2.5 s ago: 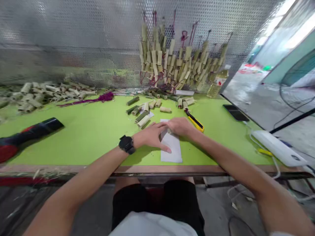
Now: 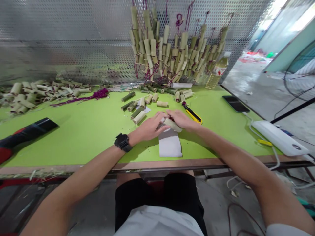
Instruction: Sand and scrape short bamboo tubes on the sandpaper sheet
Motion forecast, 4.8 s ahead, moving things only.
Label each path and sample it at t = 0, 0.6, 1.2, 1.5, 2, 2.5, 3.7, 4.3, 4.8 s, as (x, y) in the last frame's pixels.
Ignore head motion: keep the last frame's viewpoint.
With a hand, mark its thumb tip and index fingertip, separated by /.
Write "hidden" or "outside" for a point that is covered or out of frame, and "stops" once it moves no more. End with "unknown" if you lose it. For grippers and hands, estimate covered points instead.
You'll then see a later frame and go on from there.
short pale bamboo tube: (172, 125) (170, 122) (169, 123) (168, 123) (168, 124) (169, 129) (172, 126) (170, 125) (169, 131)
left hand: (170, 125)/(168, 120) (166, 123)/(163, 125) (168, 127)/(165, 125) (167, 127)/(165, 123) (167, 131)/(164, 125) (168, 143)/(162, 121) stops
right hand: (165, 108)/(165, 123) (166, 111)/(171, 123) (164, 113)/(167, 121) (164, 112)/(166, 120) (163, 115)/(165, 122) (162, 122)/(165, 125) (164, 116)/(169, 120) (163, 117)/(167, 122) (162, 121)/(164, 124)

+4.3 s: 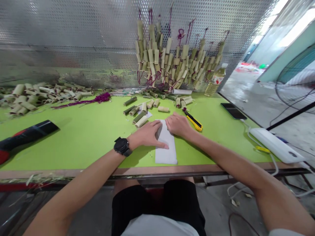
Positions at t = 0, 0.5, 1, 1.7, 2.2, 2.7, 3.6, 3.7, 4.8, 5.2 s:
short pale bamboo tube: (172, 130) (171, 136) (174, 128) (172, 127) (172, 128) (170, 137) (175, 129) (174, 130) (169, 135) (173, 127)
left hand: (169, 149)/(164, 126) (169, 150)/(165, 126) (169, 150)/(165, 124) (174, 133)/(168, 133) (169, 124)/(162, 135) (173, 149)/(168, 129) (173, 147)/(167, 127) (173, 148)/(167, 127) (173, 146)/(164, 118) (173, 147)/(164, 118)
right hand: (165, 122)/(168, 127) (164, 126)/(166, 129) (170, 117)/(172, 122) (172, 109)/(171, 126) (169, 111)/(173, 127) (164, 127)/(165, 130) (172, 118)/(176, 125) (172, 120)/(177, 128) (165, 123)/(167, 128) (166, 120)/(169, 126)

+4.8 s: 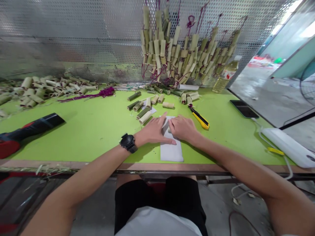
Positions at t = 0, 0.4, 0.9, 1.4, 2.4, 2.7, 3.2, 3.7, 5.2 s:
short pale bamboo tube: (173, 132) (177, 123) (172, 120) (170, 127) (167, 130) (171, 125) (174, 125) (169, 132) (165, 132)
left hand: (177, 143)/(168, 114) (177, 144)/(169, 114) (178, 144)/(169, 113) (178, 144)/(168, 114) (171, 149)/(171, 121) stops
right hand: (169, 120)/(171, 124) (171, 116)/(173, 123) (173, 113)/(175, 120) (167, 118)/(171, 125) (163, 123)/(166, 127) (167, 118)/(172, 122) (172, 118)/(175, 124) (167, 122)/(171, 125) (164, 123)/(165, 128)

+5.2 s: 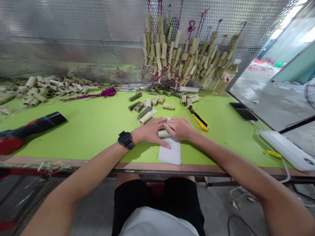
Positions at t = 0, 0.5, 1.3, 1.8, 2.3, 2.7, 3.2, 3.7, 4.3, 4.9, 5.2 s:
short pale bamboo tube: (164, 133) (167, 129) (167, 130) (175, 130) (166, 136) (166, 134) (172, 133) (175, 126) (170, 136) (170, 127) (170, 128)
right hand: (163, 124)/(165, 129) (166, 121)/(168, 127) (165, 121)/(167, 124) (169, 121)/(173, 128) (165, 123)/(166, 127) (161, 125)/(161, 127) (168, 122)/(172, 129) (170, 117)/(174, 126) (164, 126)/(166, 131) (166, 118)/(171, 125) (166, 119)/(170, 125)

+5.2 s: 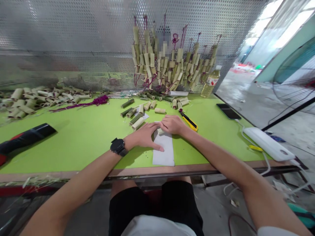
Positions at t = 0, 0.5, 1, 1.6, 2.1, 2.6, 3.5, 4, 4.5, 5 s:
short pale bamboo tube: (162, 131) (167, 127) (162, 133) (165, 124) (168, 130) (167, 130) (165, 131) (162, 132) (163, 129) (166, 126)
right hand: (158, 123)/(162, 128) (162, 122)/(166, 129) (158, 124)/(161, 130) (163, 120)/(167, 123) (161, 124)/(165, 131) unknown

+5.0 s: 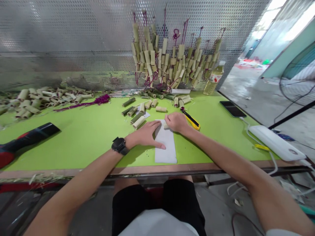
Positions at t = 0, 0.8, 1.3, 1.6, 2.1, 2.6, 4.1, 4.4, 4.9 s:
short pale bamboo tube: (167, 126) (165, 129) (162, 133) (168, 130) (163, 128) (164, 138) (164, 127) (163, 131) (165, 128)
left hand: (167, 150)/(163, 124) (167, 150)/(164, 124) (167, 150)/(164, 124) (167, 150)/(164, 124) (167, 150)/(163, 124) (167, 150)/(165, 124) (167, 150)/(164, 125) (167, 150)/(164, 125) (162, 129)/(160, 128)
right hand: (164, 119)/(168, 129) (164, 122)/(169, 130) (159, 125)/(163, 130) (163, 123)/(167, 131) (160, 121)/(164, 126) (161, 123)/(165, 129) (166, 121)/(168, 127) (163, 122)/(167, 128) (167, 120)/(171, 128)

